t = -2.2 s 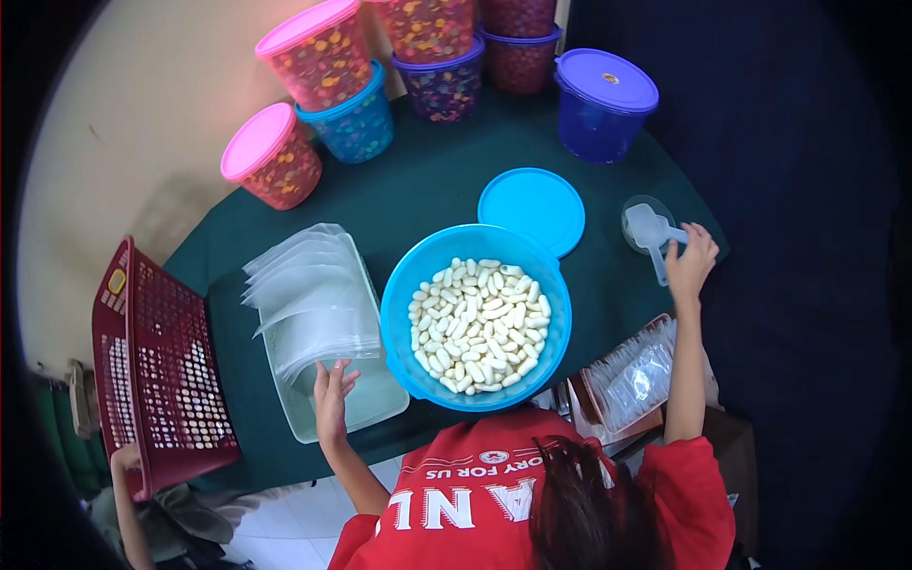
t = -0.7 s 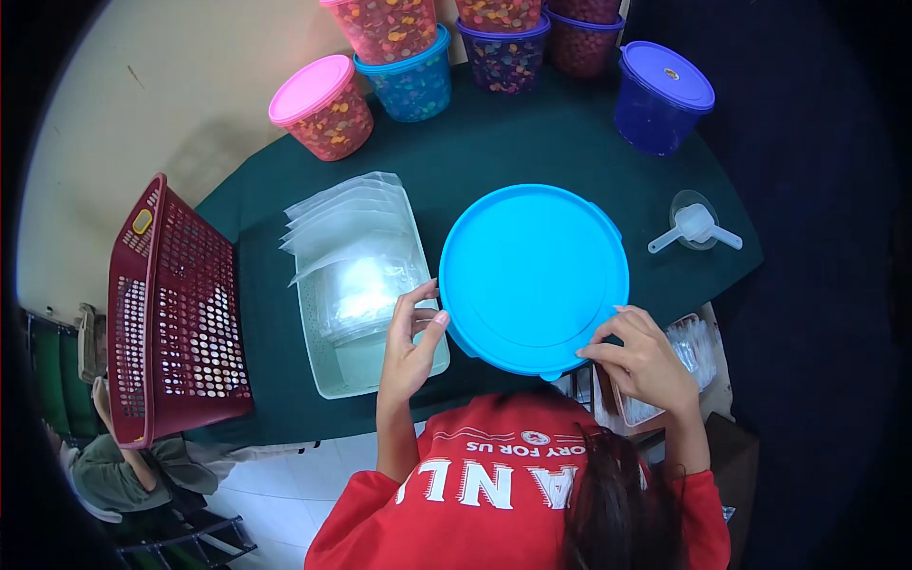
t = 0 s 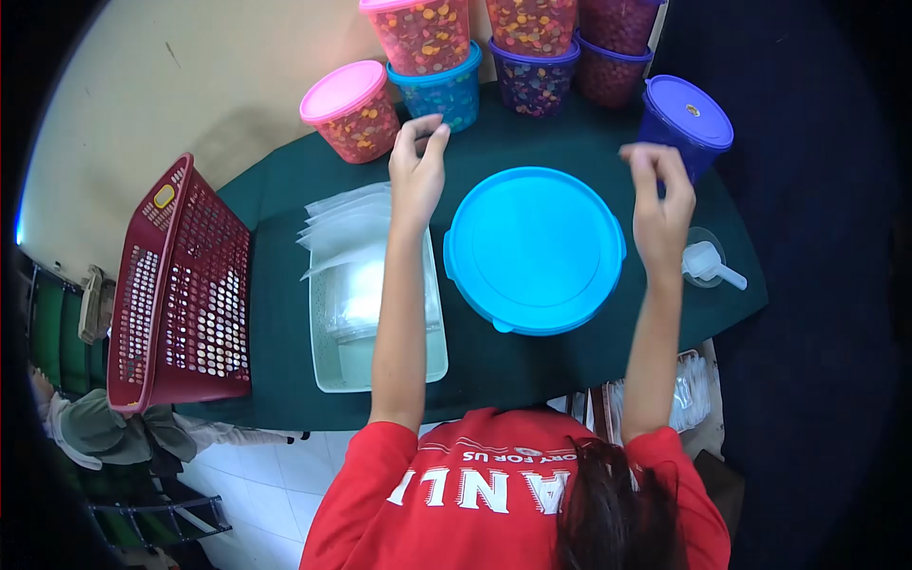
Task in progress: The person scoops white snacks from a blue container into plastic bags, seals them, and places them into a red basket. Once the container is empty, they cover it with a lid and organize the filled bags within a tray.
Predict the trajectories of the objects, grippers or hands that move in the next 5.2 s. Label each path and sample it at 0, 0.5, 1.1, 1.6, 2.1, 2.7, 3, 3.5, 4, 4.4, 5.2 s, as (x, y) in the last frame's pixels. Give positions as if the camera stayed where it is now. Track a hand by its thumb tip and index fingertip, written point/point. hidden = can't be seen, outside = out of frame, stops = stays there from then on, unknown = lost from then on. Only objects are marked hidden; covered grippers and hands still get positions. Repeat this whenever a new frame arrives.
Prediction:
round blue lid: (534, 249) (534, 253) (539, 251) (540, 244) (532, 247) (434, 46) (301, 3) (302, 31) stops
blue container of white snacks: (534, 264) (534, 261) (539, 261) (536, 257) (532, 259) (442, 86) (309, 52) (318, 68) (327, 63) stops
mint green tray: (370, 302) (370, 302) (370, 302) (370, 302) (370, 302) (370, 302) (370, 302) (370, 302) (370, 300) (373, 297) (424, 300)
loose stack of large clear bags: (351, 264) (351, 264) (351, 264) (351, 264) (351, 264) (351, 264) (351, 264) (351, 264) (356, 263) (387, 285) (420, 277)
left hand: (446, 131)/(439, 123) (513, 156)/(498, 168) (522, 168)/(490, 169) (529, 296)/(526, 263) (459, 339)/(414, 313) (278, 364)/(257, 354) (251, 353)/(245, 349) (284, 343)/(281, 339) (318, 347)/(312, 334) (328, 350)/(321, 337) (343, 367)/(339, 336)
right hand: (639, 153)/(631, 159) (562, 157)/(573, 183) (549, 168)/(566, 192) (561, 281)/(585, 241) (588, 295)/(565, 278) (526, 98)/(513, 75) (322, 12)/(341, 33) (294, 37)/(339, 53) (328, 241)/(339, 173) (382, 355)/(372, 298) (474, 334)/(496, 304)

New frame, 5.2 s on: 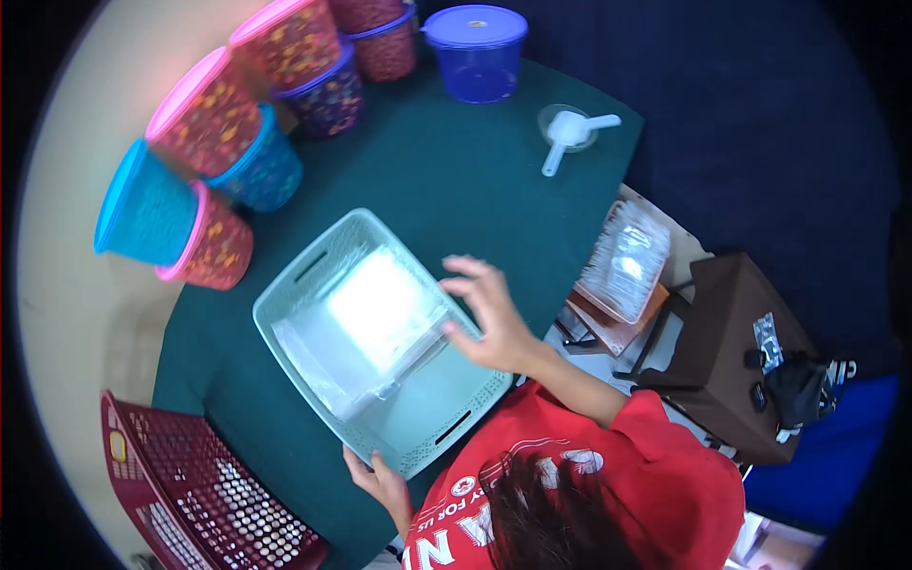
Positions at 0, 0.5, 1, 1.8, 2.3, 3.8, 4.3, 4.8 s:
mint green tray: (385, 342) (729, 251) (784, 298) (742, 276) (673, 264) (636, 267) stops
loose stack of large clear bags: (363, 328) (716, 247) (789, 313) (742, 279) (672, 257) (639, 273) stops
pink tray packed with clear bags: (626, 261) (616, 267) (609, 272) (602, 303) (569, 359) (563, 367) (668, 343) (551, 311)
left hand: (376, 454)/(348, 433) (678, 288)/(670, 265) (598, 306)/(586, 305) (580, 340)/(573, 332) (536, 388)/(535, 382) (507, 401)/(503, 393) (614, 390)/(612, 377) (527, 413)/(507, 396)
right hand: (452, 326)/(448, 287) (760, 347)/(743, 331) (803, 374)/(794, 357) (778, 343)/(765, 333) (703, 309)/(692, 300) (623, 332)/(629, 329) (736, 303)/(735, 308) (605, 181)/(605, 180)

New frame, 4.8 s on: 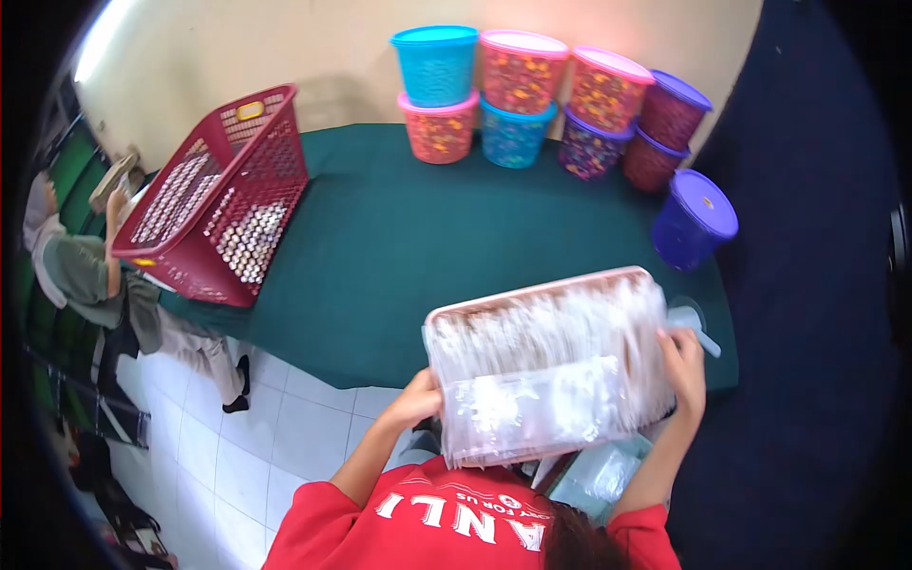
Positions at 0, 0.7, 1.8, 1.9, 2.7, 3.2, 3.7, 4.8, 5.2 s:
pink tray packed with clear bags: (549, 368) (417, 287) stops
left hand: (462, 390)/(466, 373) (373, 334)/(386, 338) (419, 240)/(417, 213) (413, 249)/(411, 221) (413, 266)/(410, 236) (405, 282)/(406, 250) stops
right hand: (661, 333)/(663, 339) (409, 199)/(433, 206) (439, 197)/(441, 188) (434, 202)/(436, 194) (419, 247)/(417, 238) (415, 259)/(416, 246) (429, 230)/(425, 215) (425, 221)/(431, 220) (426, 224)/(431, 221)

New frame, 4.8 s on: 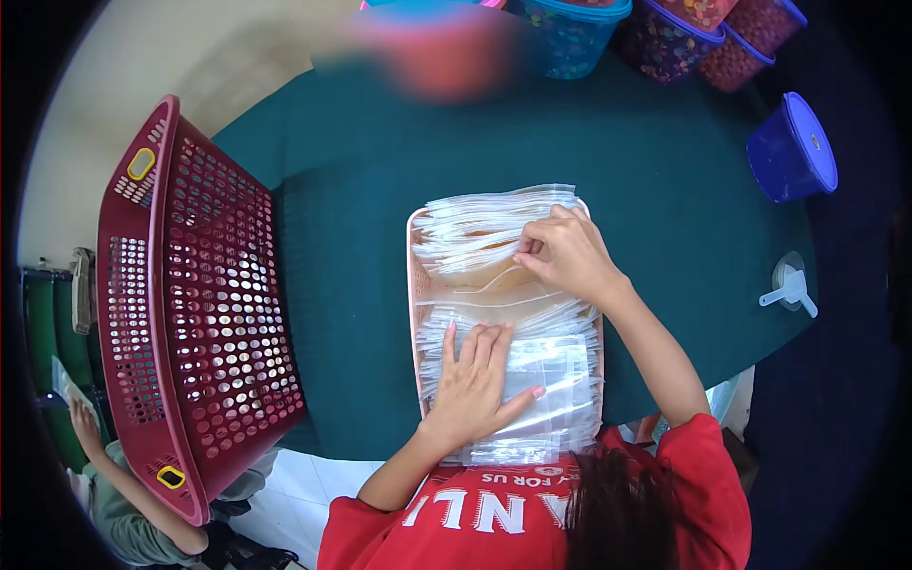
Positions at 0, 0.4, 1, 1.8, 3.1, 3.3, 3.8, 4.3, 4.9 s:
small clear zip bag: hidden hidden hidden hidden hidden hidden hidden (505, 276) (538, 252)
left hand: (539, 390)/(505, 325) (548, 386)/(510, 332) (524, 368)/(508, 328) (515, 307)/(497, 290) (472, 334)/(475, 314) (469, 366)/(470, 345) (502, 417)/(500, 397) (481, 412)/(477, 393) (477, 455)/(477, 442)
right hand: (522, 258)/(529, 253) (523, 263)/(530, 254) (534, 283)/(539, 266) (540, 367)/(534, 339) (474, 339)/(509, 290) (486, 363)/(521, 303) (482, 362)/(498, 299) (516, 291)/(518, 271) (607, 256)/(601, 244)

